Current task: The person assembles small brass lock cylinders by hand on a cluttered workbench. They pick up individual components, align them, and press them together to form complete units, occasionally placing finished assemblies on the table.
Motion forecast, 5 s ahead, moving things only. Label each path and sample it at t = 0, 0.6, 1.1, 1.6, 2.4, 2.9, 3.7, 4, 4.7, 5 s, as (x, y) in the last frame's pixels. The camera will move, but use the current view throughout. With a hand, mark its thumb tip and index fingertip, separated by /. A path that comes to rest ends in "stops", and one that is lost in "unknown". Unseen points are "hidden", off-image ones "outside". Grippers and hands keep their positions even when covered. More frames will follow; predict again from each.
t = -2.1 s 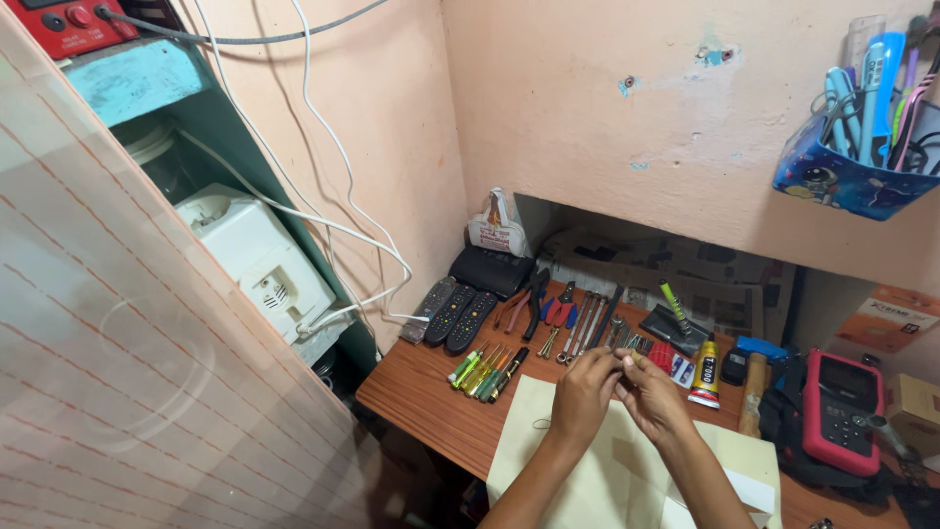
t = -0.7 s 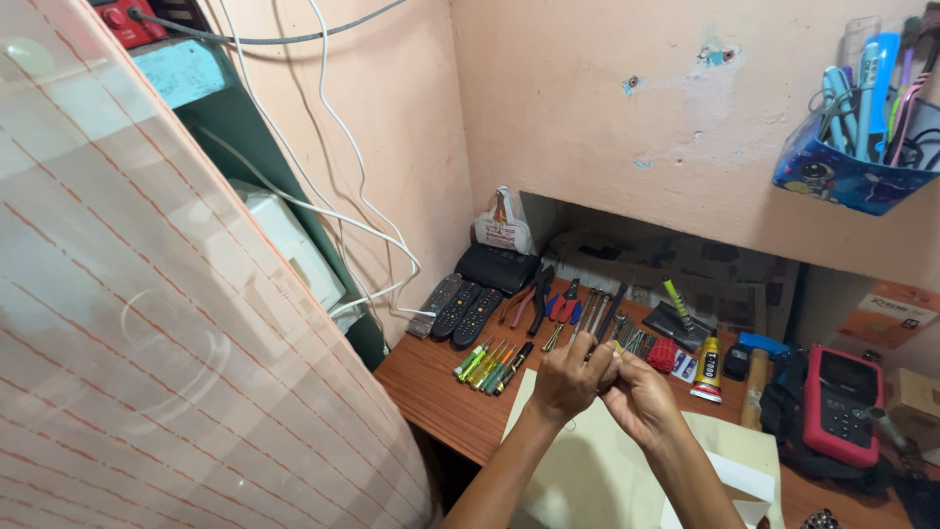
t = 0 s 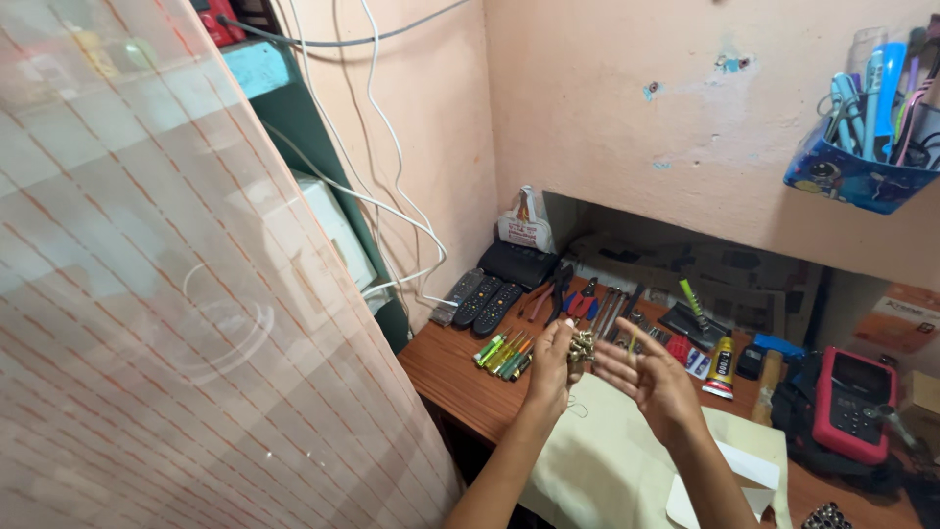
bunch of brass screws: (580, 348) (582, 355) (594, 361) (600, 365) (583, 359) (582, 358) (583, 363) (581, 369) (568, 347) (582, 348)
yellow rubber band: (633, 345) (623, 361) (601, 362) (592, 353) (598, 364) (603, 364) (602, 355) (598, 358) (590, 365) (601, 351)
left hand: (569, 319)/(573, 337) (570, 328)/(572, 344) (580, 332)/(581, 352) (581, 335)/(588, 351) (564, 332)/(580, 338) (563, 333)/(579, 340) (579, 328)/(586, 348) (583, 326)/(589, 348) (552, 306)/(564, 328) (549, 315)/(569, 326)
right hand: (640, 352)/(620, 321) (613, 379)/(622, 334) (583, 381)/(593, 341) (580, 377)/(595, 347) (583, 382)/(595, 345) (587, 376)/(603, 348) (607, 367)/(597, 354) (609, 381)/(602, 373) (614, 358)/(607, 317) (582, 376)/(590, 320)

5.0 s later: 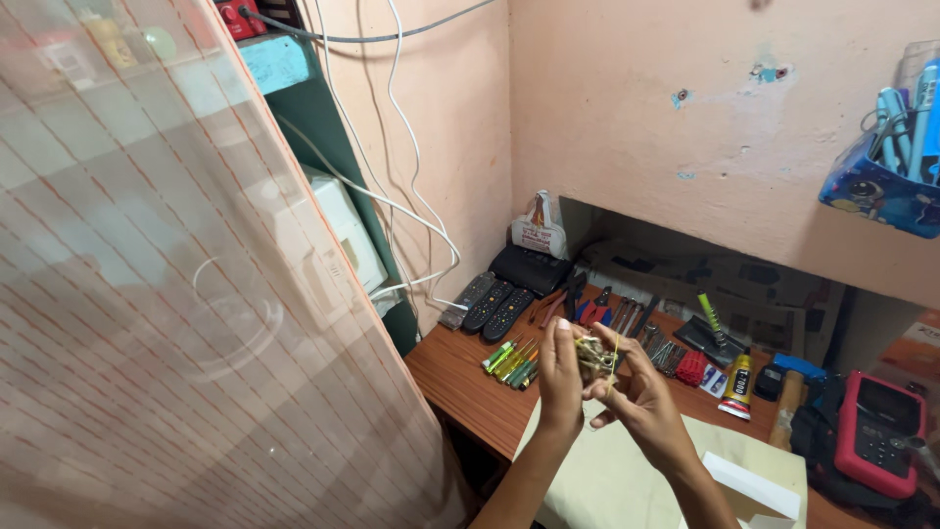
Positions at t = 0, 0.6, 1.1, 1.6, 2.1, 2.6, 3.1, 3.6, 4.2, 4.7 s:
bunch of brass screws: (593, 357) (618, 378) (614, 373) (620, 362) (631, 360) (632, 367) (633, 369) (640, 362) (627, 371) (626, 370)
yellow rubber band: (613, 361) (610, 375) (607, 369) (628, 361) (640, 360) (635, 367) (642, 368) (634, 362) (629, 369) (626, 367)
left hand: (560, 322)/(580, 334) (601, 345)/(596, 362) (589, 338)/(602, 355) (596, 343)/(621, 355) (627, 368)/(616, 327) (612, 367)/(612, 331) (616, 372)/(617, 332) (616, 376)/(617, 358) (612, 389)/(610, 386) (620, 389)/(608, 383)
right hand: (593, 387)/(602, 329) (596, 384)/(612, 348) (597, 380)/(616, 355) (636, 363)/(631, 352) (651, 363)/(640, 348) (658, 366)/(639, 353) (665, 360)/(641, 351) (672, 361)/(641, 336) (647, 373)/(630, 333) (640, 377)/(628, 336)

